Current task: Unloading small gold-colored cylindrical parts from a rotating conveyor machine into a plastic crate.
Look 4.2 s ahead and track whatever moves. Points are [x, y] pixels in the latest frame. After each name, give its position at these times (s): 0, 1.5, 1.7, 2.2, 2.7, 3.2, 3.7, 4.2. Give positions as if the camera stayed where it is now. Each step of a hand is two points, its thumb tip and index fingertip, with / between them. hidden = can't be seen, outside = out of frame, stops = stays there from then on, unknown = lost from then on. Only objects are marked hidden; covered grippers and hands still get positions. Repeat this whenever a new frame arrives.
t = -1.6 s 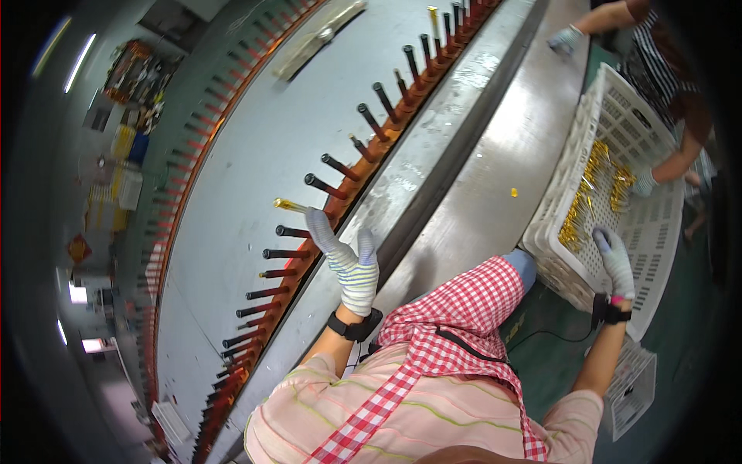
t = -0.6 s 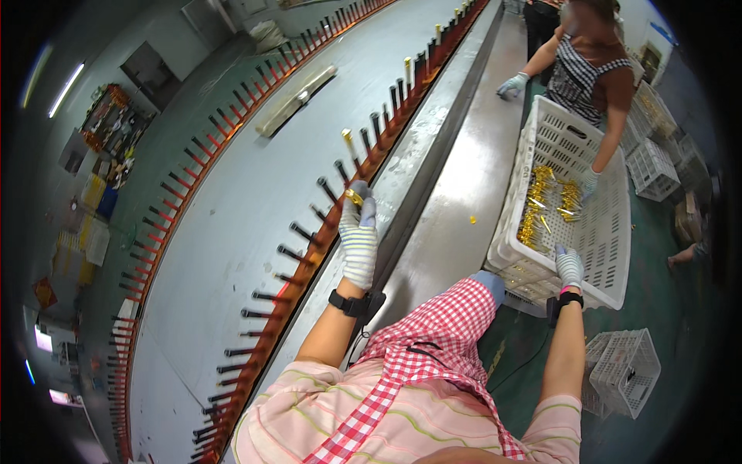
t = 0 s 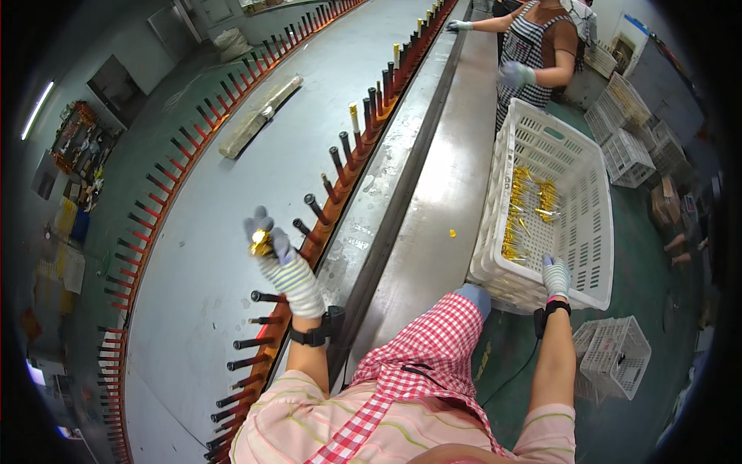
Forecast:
bunch of gold cylindrical parts: [261, 242] [307, 227] [297, 213] [271, 235] [308, 223] [281, 240] [380, 356] [404, 393]
left hand: [264, 241]/[255, 218] [326, 219]/[320, 204] [299, 207]/[294, 192] [281, 226]/[274, 223] [326, 218]/[308, 201] [267, 242]/[263, 235] [392, 375]/[415, 344] [420, 409]/[429, 374]
right hand: [546, 255]/[551, 260] [542, 276]/[546, 279] [540, 277]/[544, 279] [540, 278]/[544, 280] [538, 283]/[544, 284] [536, 293]/[542, 294] [429, 374]/[417, 356] [402, 414]/[410, 380]

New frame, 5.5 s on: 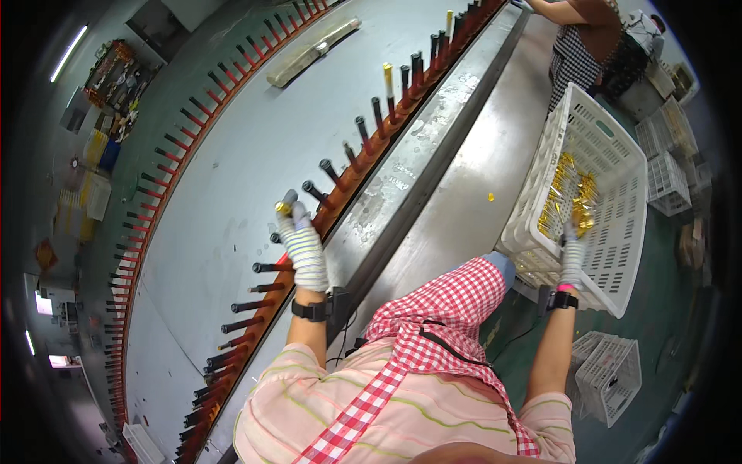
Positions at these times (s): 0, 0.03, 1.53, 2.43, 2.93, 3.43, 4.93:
bunch of gold cylindrical parts: [283, 209] [281, 210] [353, 95] [458, 115] [538, 134] [577, 142] hidden
left hand: [298, 206]/[290, 195] [294, 207]/[289, 196] [366, 93]/[349, 86] [457, 101]/[452, 104] [547, 130]/[541, 140] [435, 70]/[402, 58] [403, 58]/[380, 43]
right hand: [574, 218]/[585, 212] [566, 226]/[577, 219] [576, 220]/[576, 219] [531, 240]/[528, 238] [564, 150]/[546, 150] [569, 148]/[565, 152] [594, 219]/[591, 228]

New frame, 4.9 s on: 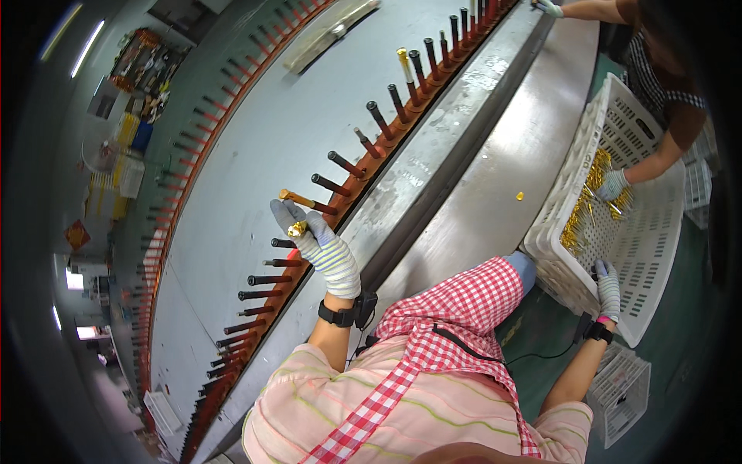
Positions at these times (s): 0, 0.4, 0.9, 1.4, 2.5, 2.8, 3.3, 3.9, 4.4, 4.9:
bunch of gold cylindrical parts: [298, 229] [241, 259] [330, 159] [322, 160] [375, 107] [384, 86] [334, 102] [395, 54] [350, 92] [539, 195]
left hand: [308, 215]/[280, 204] [250, 237]/[239, 226] [342, 147]/[330, 140] [343, 144]/[332, 127] [392, 95]/[380, 84] [391, 78]/[379, 77] [337, 96]/[335, 92] [408, 45]/[393, 47] [348, 87]/[349, 78] [560, 216]/[561, 194]
right hand: [597, 260]/[596, 260] [599, 249]/[598, 248] [602, 243]/[597, 248] [602, 242]/[599, 246] [602, 241]/[598, 245] [603, 243]/[599, 247] [602, 242]/[599, 244] [602, 241]/[598, 247] [608, 241]/[607, 242] [579, 197]/[561, 182]

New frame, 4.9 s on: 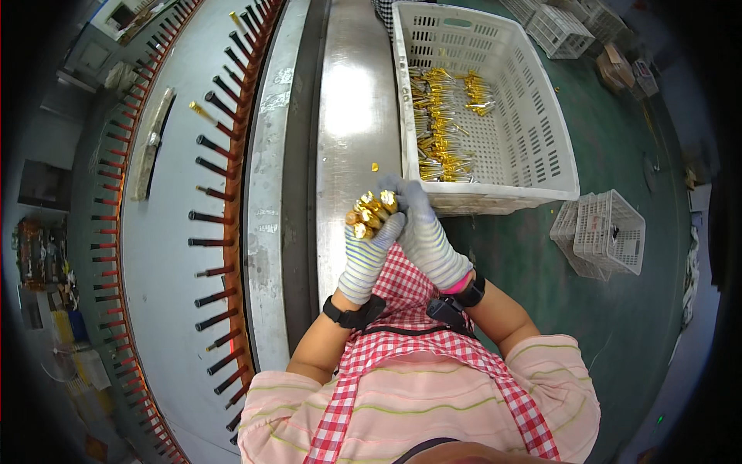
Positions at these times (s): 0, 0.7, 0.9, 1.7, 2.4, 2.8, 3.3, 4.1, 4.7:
bunch of gold cylindrical parts: [371, 213] [469, 130] [490, 59] hidden hidden hidden hidden hidden hidden
bunch of gold cylindrical parts: hidden hidden hidden [161, 170] [173, 130] [144, 227] [108, 253] [109, 209] [173, 128]
left hand: [400, 216]/[392, 196] [390, 175]/[363, 130] [187, 168]/[163, 181] [160, 160]/[167, 162] [189, 113]/[175, 108] [150, 207]/[140, 204] [116, 220]/[101, 212] [116, 168]/[108, 162] [177, 113]/[171, 117]
right hand: [406, 191]/[389, 182] [465, 123]/[451, 115] [477, 61]/[469, 56] [468, 176]/[459, 167] [507, 133]/[508, 141] [512, 135]/[511, 146] [512, 136]/[512, 146] [510, 135]/[509, 143] [514, 137]/[515, 147]

